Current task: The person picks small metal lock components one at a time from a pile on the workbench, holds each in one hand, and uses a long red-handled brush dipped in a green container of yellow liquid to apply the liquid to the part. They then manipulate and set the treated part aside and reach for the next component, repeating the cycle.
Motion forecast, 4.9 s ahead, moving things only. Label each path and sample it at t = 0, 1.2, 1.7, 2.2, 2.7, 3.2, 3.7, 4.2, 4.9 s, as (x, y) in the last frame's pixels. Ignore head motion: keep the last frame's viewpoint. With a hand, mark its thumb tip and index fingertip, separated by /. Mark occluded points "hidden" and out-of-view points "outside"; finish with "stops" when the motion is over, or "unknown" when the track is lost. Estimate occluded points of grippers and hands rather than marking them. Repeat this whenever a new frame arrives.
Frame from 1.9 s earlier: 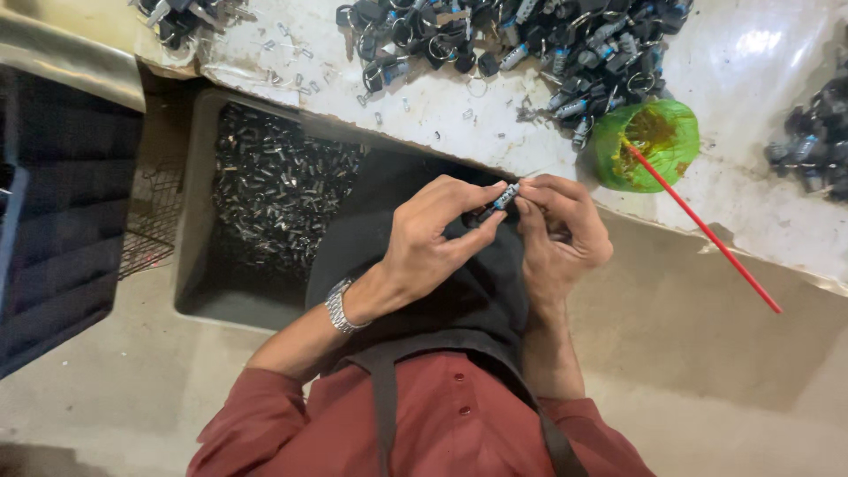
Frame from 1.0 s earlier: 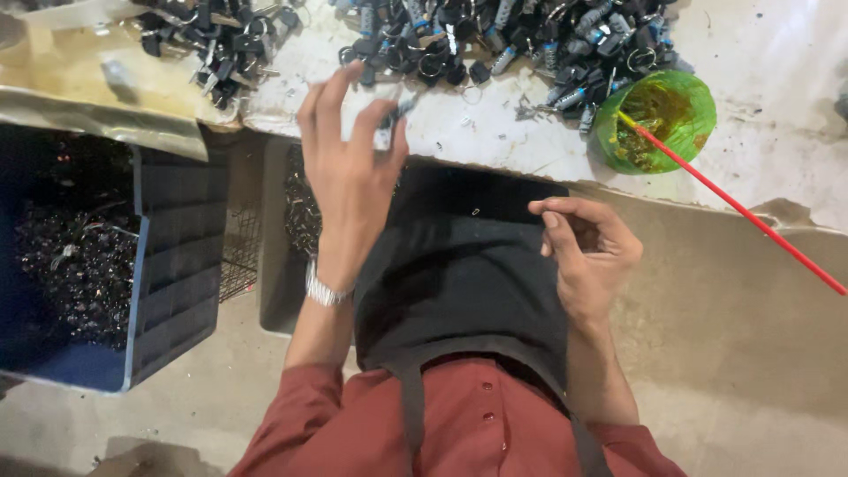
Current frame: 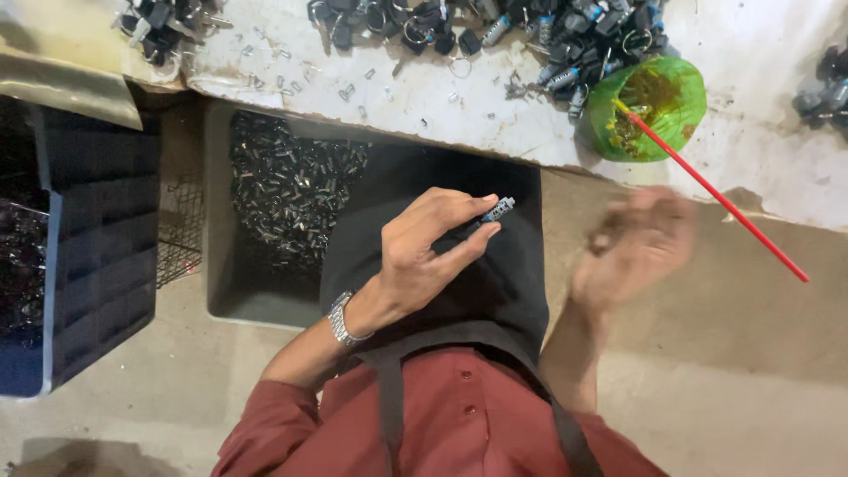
long red-handled brush: (712, 191) (636, 222) (695, 185) (714, 198) stops
lock cylinder with black key: (493, 213) (499, 175) (318, 156) hidden hidden hidden hidden hidden hidden
lock cylinder with black key: hidden hidden hidden outside (385, 119) (419, 137) (407, 150) (445, 164) (487, 194)
left hand: (490, 224)/(485, 197) (502, 191)/(495, 157) (374, 169)/(365, 142) (355, 3)/outside (374, 131)/(382, 97) (422, 156)/(418, 115) (411, 169)/(403, 128) (444, 184)/(441, 143) (485, 210)/(479, 175)
right hand: (652, 191)/(661, 190) (691, 246)/(664, 232) (727, 205)/(701, 191) (519, 187)/(537, 167) (519, 152)/(524, 143) (503, 170)/(507, 144) (502, 134)/(506, 123) (508, 128)/(513, 125) (506, 188)/(513, 179)

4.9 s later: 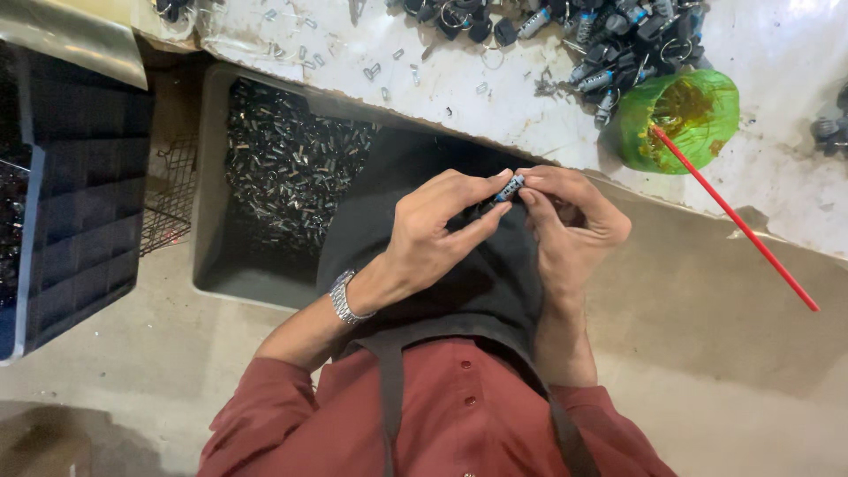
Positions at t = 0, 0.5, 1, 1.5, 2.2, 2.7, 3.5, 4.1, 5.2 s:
long red-handled brush: (734, 217) (734, 217) (775, 230) (719, 212) (727, 231) (748, 206) stops
lock cylinder with black key: (506, 191) (515, 198) (499, 173) (521, 160) (508, 161) hidden hidden hidden hidden
lock cylinder with black key: hidden hidden hidden hidden hidden hidden (372, 45) (381, 42) (500, 173)
left hand: (503, 206)/(502, 171) (505, 214)/(511, 184) (494, 188)/(501, 150) (517, 174)/(515, 143) (499, 170)/(495, 140) (423, 31)/outside (349, 59)/(346, 39) (372, 60)/(373, 25) (499, 193)/(499, 151)
right hand: (524, 186)/(534, 178) (539, 192)/(554, 191) (780, 240)/(753, 218) (755, 241)/(718, 221) (747, 263)/(727, 243) (624, 197)/(616, 203) (464, 158)/(481, 91) (501, 126)/(508, 113) (520, 189)/(529, 178)

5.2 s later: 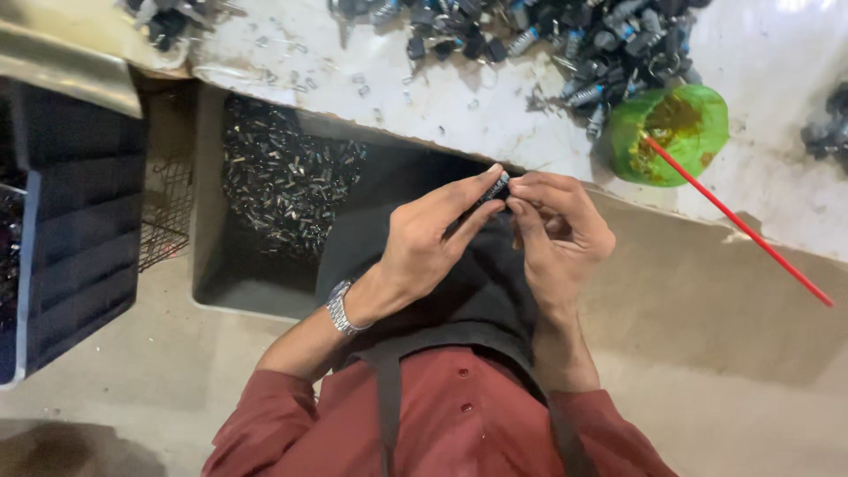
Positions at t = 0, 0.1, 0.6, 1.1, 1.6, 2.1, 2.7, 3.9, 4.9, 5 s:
long red-handled brush: (737, 220) (737, 220) (737, 220) (737, 220) (760, 225) (645, 240) (714, 216) (726, 225) (761, 242) (745, 236)
lock cylinder with black key: (496, 187) (501, 192) (519, 198) (503, 195) (512, 195) (535, 185) hidden hidden hidden hidden
left hand: (495, 206)/(494, 166) (500, 212)/(499, 176) (507, 216)/(512, 188) (502, 210)/(509, 174) (506, 206)/(510, 175) (531, 198)/(532, 167) (413, 157)/(404, 121) (510, 217)/(505, 186) (509, 218)/(511, 197) (509, 204)/(507, 182)
right hand: (515, 201)/(524, 191) (517, 200)/(525, 192) (525, 205)/(538, 202) (720, 231)/(726, 213) (750, 228)/(718, 208) (673, 264)/(654, 242) (694, 204)/(692, 190) (541, 198)/(549, 193) (762, 250)/(747, 227) (741, 232)/(729, 212)

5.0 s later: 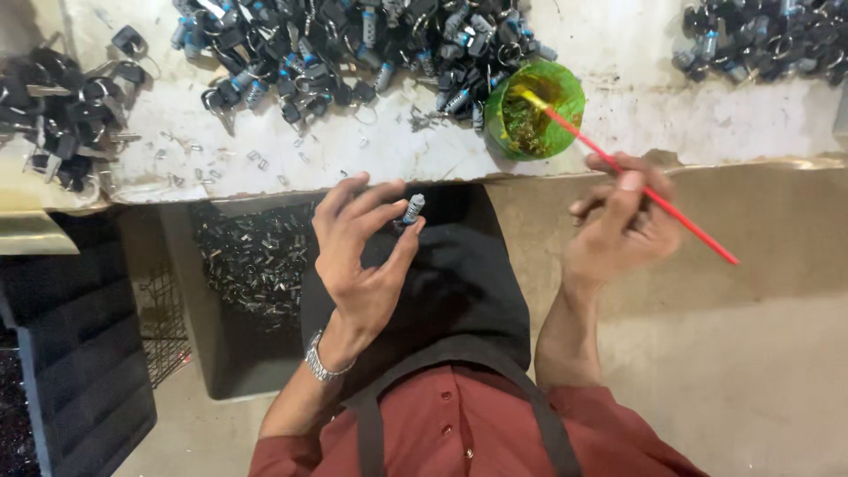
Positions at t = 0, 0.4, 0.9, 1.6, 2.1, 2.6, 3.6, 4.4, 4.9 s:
long red-handled brush: (627, 175) (605, 176) (552, 211) (615, 169) (609, 166) stops
lock cylinder with black key: (412, 211) (421, 199) (436, 191) (304, 201) hidden hidden hidden hidden hidden
lock cylinder with black key: hidden hidden hidden hidden hidden (306, 173) (364, 191) (434, 235) (396, 155)
left hand: (419, 218)/(402, 201) (425, 212)/(408, 191) (439, 205)/(425, 184) (328, 211)/(307, 193) (387, 73)/(365, 58) (326, 183)/(304, 162) (371, 200)/(365, 172) (427, 236)/(411, 215) (404, 162)/(382, 119)
right hand: (638, 171)/(623, 156) (642, 186)/(619, 174) (590, 225)/(574, 209) (608, 161)/(593, 155) (458, 196)/(458, 175) (415, 149)/(416, 134) (425, 153)/(422, 150) (446, 210)/(451, 207) (467, 189)/(469, 185)

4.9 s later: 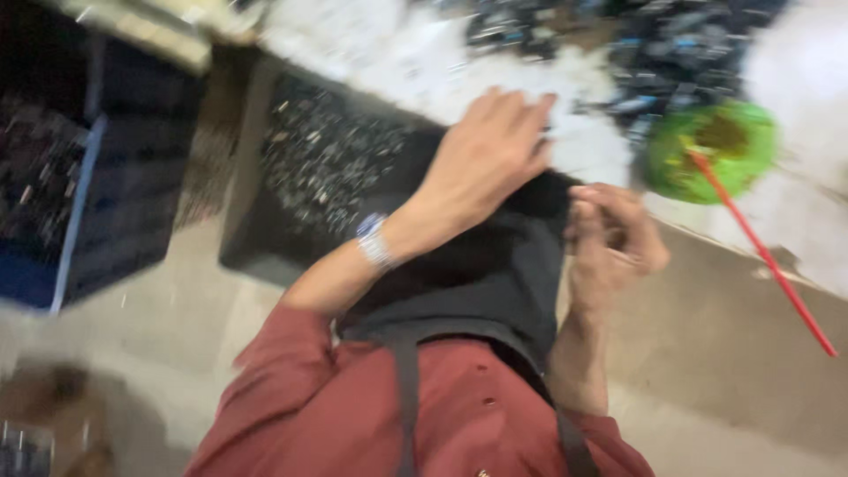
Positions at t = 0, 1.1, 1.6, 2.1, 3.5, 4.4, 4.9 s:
long red-handled brush: (762, 249) (762, 249) (759, 246) (681, 258) (748, 237) stops
lock cylinder with black key: (545, 133) (556, 205) (559, 197) (586, 184) hidden hidden hidden
lock cylinder with black key: hidden hidden hidden hidden hidden (498, 56) (557, 164)
left hand: (547, 143)/(553, 90) (547, 222)/(560, 187) (547, 208)/(565, 177) (578, 200)/(586, 167) (488, 59)/(482, 27) (500, 70)/(488, 48) (538, 185)/(542, 143)
right hand: (585, 199)/(592, 196) (733, 262)/(753, 246) (758, 261)/(747, 236) (710, 303)/(698, 278) (595, 214)/(598, 205) (573, 145)/(580, 135) (583, 174)/(595, 175)

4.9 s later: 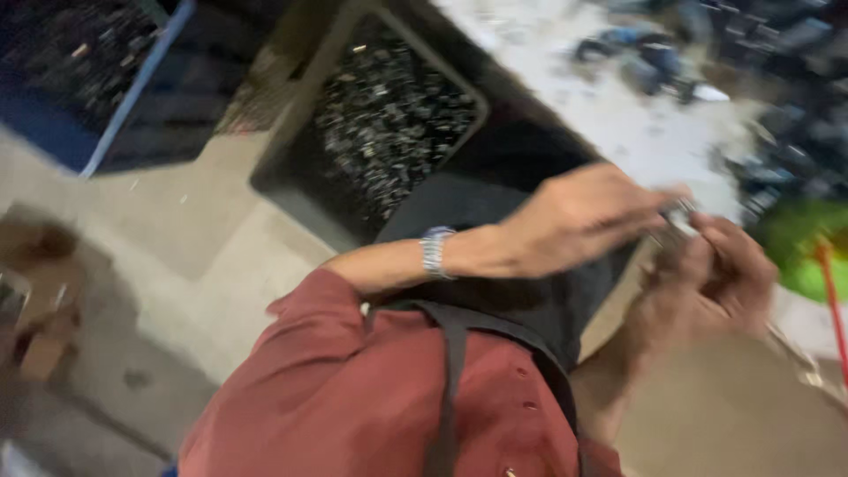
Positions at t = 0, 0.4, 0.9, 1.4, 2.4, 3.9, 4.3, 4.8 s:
long red-handled brush: (837, 325) outside outside outside (772, 348) hidden hidden hidden
lock cylinder with black key: (677, 213) (665, 230) (657, 258) (669, 222) (696, 236) hidden hidden hidden
lock cylinder with black key: hidden hidden hidden hidden hidden hidden (629, 217) (648, 217)
left hand: (651, 228)/(677, 190) (636, 260)/(667, 218) (638, 277)/(669, 244) (652, 236)/(682, 207) (680, 248)/(712, 219) (646, 190)/(648, 159) (619, 241)/(630, 211) (618, 241)/(627, 204)
right hand: (698, 232)/(708, 237) (684, 229)/(701, 238) (743, 305)/(735, 298) outside (771, 403)/(772, 376) (680, 254)/(700, 240) (663, 236)/(679, 227) (666, 234)/(680, 231)

